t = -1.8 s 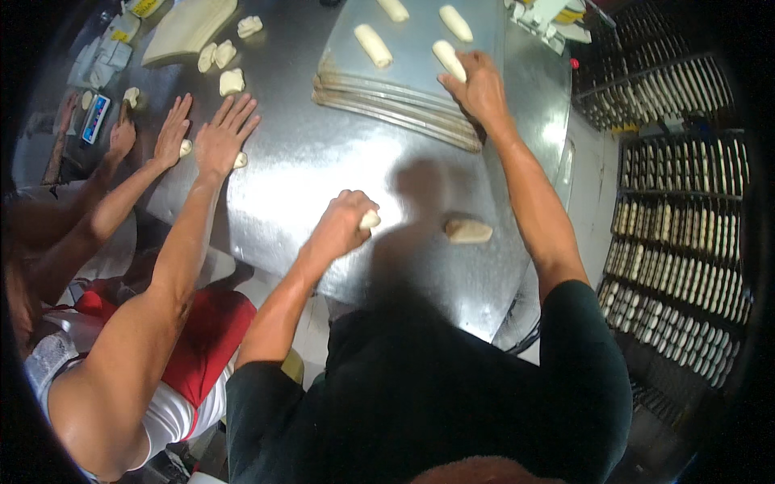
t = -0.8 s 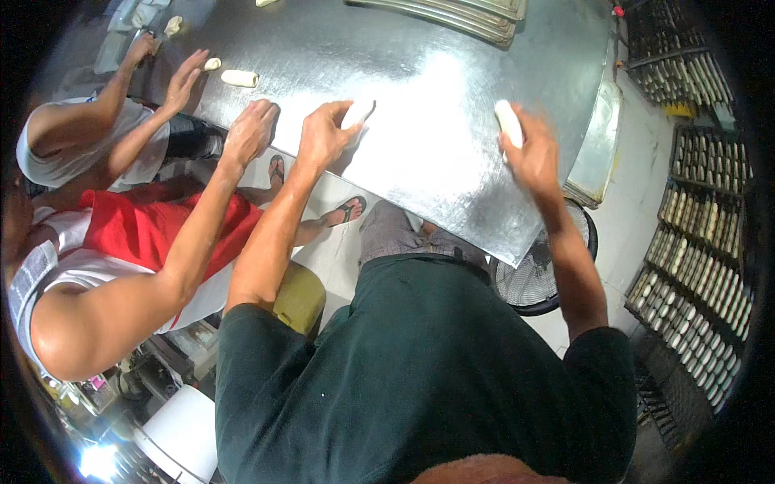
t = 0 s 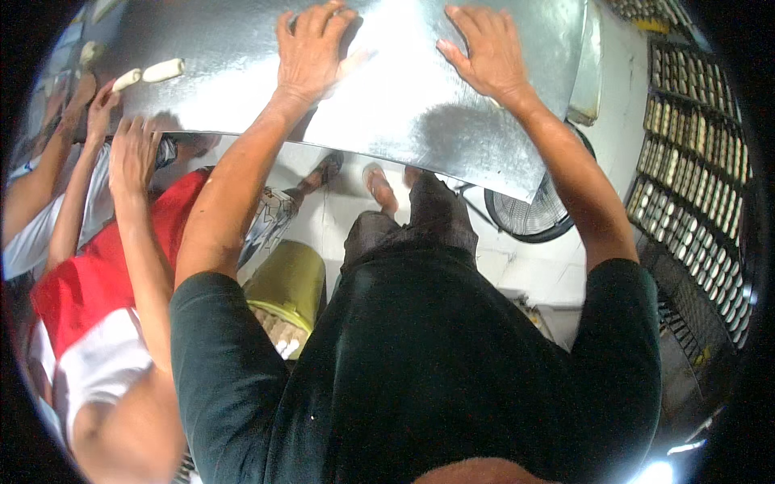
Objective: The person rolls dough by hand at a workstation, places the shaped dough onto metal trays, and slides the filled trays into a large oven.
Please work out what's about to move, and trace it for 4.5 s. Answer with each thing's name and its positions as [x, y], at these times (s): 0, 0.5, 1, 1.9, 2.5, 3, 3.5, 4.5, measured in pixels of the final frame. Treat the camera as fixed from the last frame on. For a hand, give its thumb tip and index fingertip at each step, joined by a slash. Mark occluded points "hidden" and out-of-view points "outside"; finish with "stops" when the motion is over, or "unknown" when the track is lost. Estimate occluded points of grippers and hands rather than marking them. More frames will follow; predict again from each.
shaped dough roll: hidden hidden [499, 96] [491, 75] [485, 61] [480, 58] hidden hidden
left hand: [373, 54]/[353, 15] [370, 71]/[354, 26] [345, 36]/[331, 26] [360, 63]/[334, 47] [351, 53]/[349, 59] [358, 54]/[342, 40] [352, 73]/[339, 52] [354, 19]/outside
right hand: [442, 44]/[450, 3] [446, 61]/[460, 22] [456, 28]/[473, 29] [457, 59]/[479, 61] [457, 48]/[478, 49] [459, 49]/[475, 47] [456, 64]/[473, 57] [441, 41]/outside

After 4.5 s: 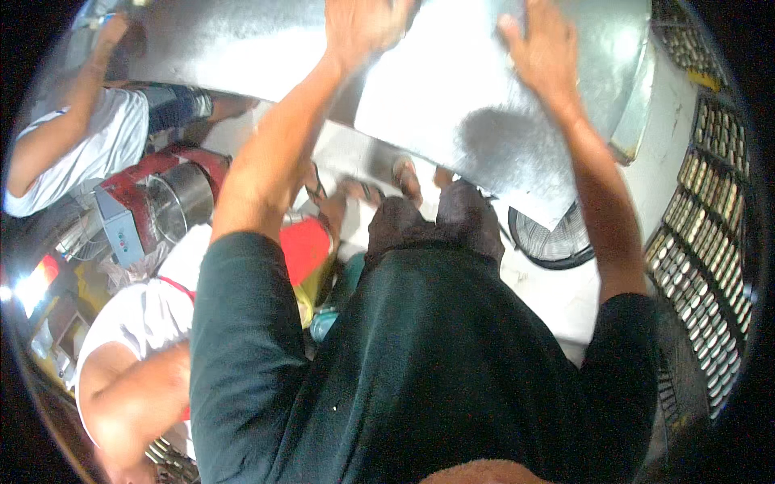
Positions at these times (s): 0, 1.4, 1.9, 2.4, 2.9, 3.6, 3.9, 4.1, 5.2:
left hand: [411, 11]/outside [339, 2]/outside outside [415, 3]/outside outside [584, 254]/[595, 248] [555, 300]/[565, 294] [562, 320]/[570, 313] [632, 267]/[634, 257]
right hand: [495, 50]/[523, 12] outside unknown

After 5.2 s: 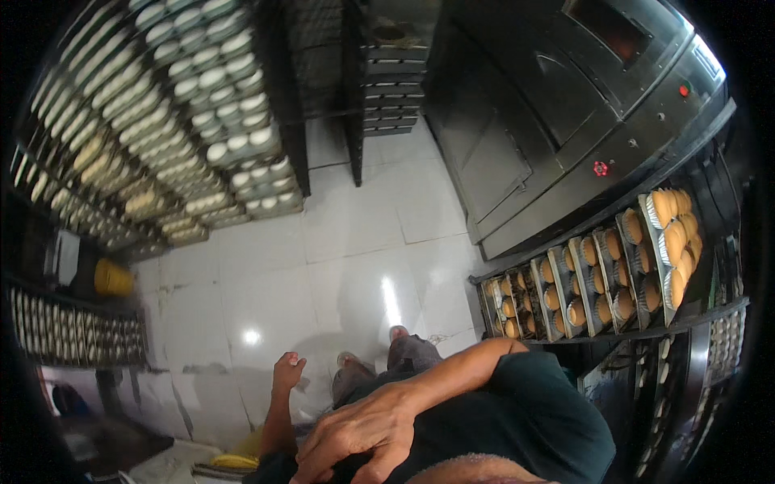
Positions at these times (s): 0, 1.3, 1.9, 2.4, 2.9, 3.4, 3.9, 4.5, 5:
steel oven door with bar handle: [557, 103] [557, 103] [557, 103] [531, 56] [517, 52] [516, 51] [536, 60] [552, 81] [552, 81]
left hand: [306, 359]/[297, 354] [382, 175]/[375, 175] [443, 135]/[439, 138] [524, 34]/[526, 40] [500, 42]/[505, 48] [501, 39]/[507, 45] [520, 31]/[525, 38] [512, 61]/[514, 68] [472, 134]/[469, 137]
right hand: outside [525, 13]/[492, 18] [516, 9]/[499, 18] [468, 60]/[480, 64] [470, 94]/[482, 100] [465, 91]/[476, 98] [461, 95]/[473, 104] [542, 135]/[549, 148] [603, 176]/[610, 190]

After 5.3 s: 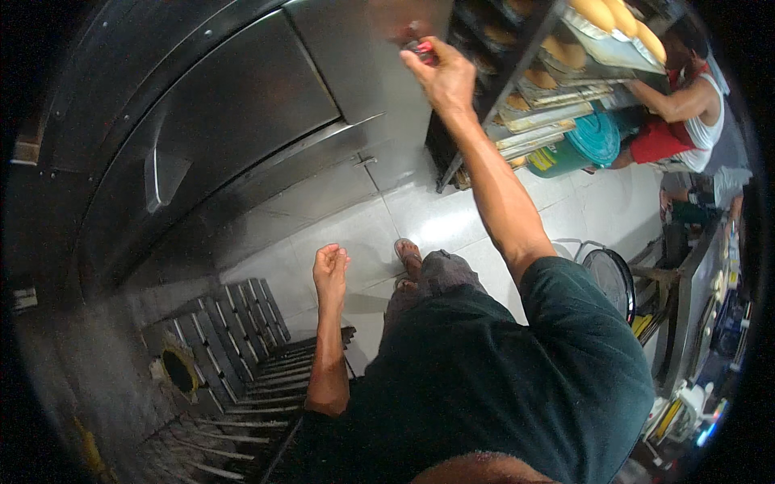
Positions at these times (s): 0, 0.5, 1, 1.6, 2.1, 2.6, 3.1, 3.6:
red valve knob: [424, 51] [426, 53] [456, 51] [456, 51] [456, 51] [456, 51] [456, 51] hidden
metal rack with trays of baked cakes: [539, 85] [539, 85] [539, 85] [515, 62] [501, 55] [519, 68] [518, 68] [523, 83]
left hand: [340, 250]/[336, 247] [407, 268]/[400, 266] [434, 271]/[427, 268] [479, 62]/[453, 49] [469, 40]/[434, 41] [482, 49]/[472, 56] [480, 52]/[478, 58] [458, 65]/[438, 61]
right hand: [397, 57]/[419, 47] [392, 57]/[407, 50] [404, 70]/[424, 50] [631, 51]/[610, 43] [603, 34]/[580, 28] [610, 48]/[588, 43] [610, 64]/[597, 54] [613, 78]/[597, 75]

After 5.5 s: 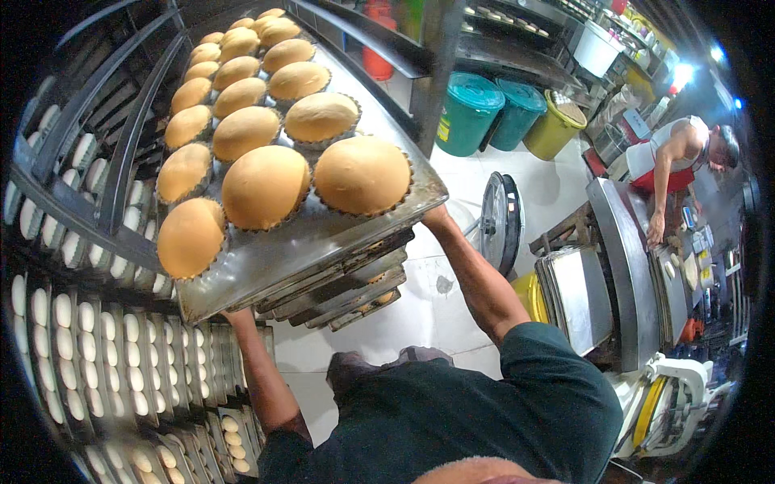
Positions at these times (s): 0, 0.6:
metal rack with trays of baked cakes: [297, 200] [235, 200]
left hand: [224, 279]/[213, 270] [284, 388]/[284, 389]
right hand: [409, 170]/[405, 187] [389, 273]/[395, 271]

